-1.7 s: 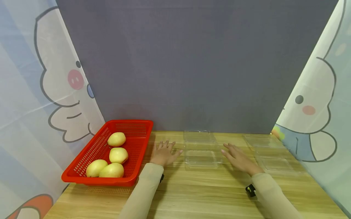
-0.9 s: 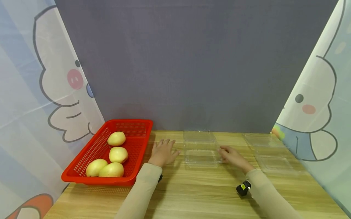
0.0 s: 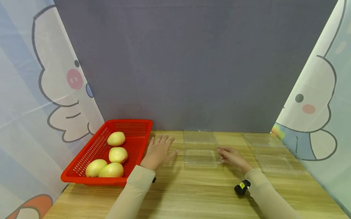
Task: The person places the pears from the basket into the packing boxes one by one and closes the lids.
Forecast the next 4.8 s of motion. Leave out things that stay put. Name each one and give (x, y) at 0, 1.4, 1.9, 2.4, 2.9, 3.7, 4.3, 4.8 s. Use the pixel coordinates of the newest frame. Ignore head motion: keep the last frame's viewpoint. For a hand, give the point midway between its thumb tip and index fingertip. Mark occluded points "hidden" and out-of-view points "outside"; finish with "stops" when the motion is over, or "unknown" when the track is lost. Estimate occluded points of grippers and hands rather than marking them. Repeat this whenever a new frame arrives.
left hand: (175, 147) (146, 141) (132, 141) (118, 149) (112, 152) (115, 154) (117, 154) (120, 157)

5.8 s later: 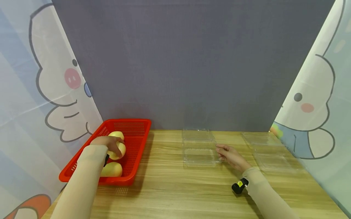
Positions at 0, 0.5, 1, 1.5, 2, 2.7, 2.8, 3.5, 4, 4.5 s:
yellow pear: (117, 151) (119, 146) (123, 142) (128, 139) (137, 139) (151, 138) (154, 138) (166, 140) (175, 143) (184, 146)
left hand: (118, 152) (120, 149) (125, 145) (129, 143) (138, 141) (153, 141) (156, 141) (169, 142) (178, 146) (188, 149)

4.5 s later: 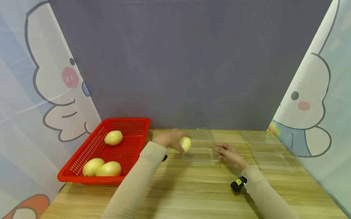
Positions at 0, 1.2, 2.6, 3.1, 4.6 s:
yellow pear: (183, 144) (204, 148) (208, 152) stops
left hand: (187, 148) (210, 152) (215, 155) (216, 153) (206, 141)

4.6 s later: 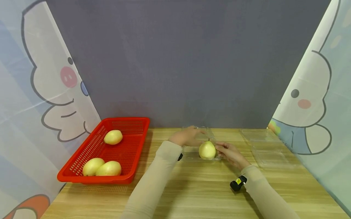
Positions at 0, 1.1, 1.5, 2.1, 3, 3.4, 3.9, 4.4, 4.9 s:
left hand: (207, 140) (175, 129) (162, 129) (140, 135) unknown

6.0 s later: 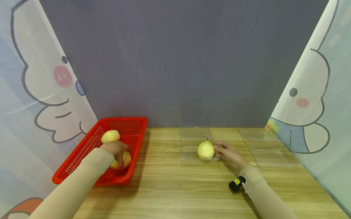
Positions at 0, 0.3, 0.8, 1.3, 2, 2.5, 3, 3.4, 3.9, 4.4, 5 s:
yellow pear: (121, 161) (123, 157) (123, 157) (123, 158) (124, 153) (125, 146) (128, 142) (135, 140) (144, 139) (154, 140) (170, 141)
left hand: (120, 164) (122, 160) (123, 159) (124, 159) (125, 157) (126, 149) (129, 144) (136, 141) (146, 141) (157, 142) (173, 142)

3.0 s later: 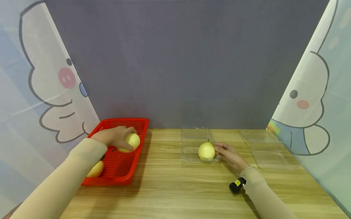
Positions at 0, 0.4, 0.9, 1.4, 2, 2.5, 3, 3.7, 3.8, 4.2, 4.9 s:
yellow pear: (129, 142) (137, 140) (146, 139) (156, 140) (171, 142) (183, 144) (188, 143) (192, 143) (192, 143) (192, 144) (191, 146)
left hand: (131, 144) (138, 142) (147, 141) (158, 142) (174, 142) (186, 145) (192, 144) (196, 142) (196, 142) (196, 144) (195, 147)

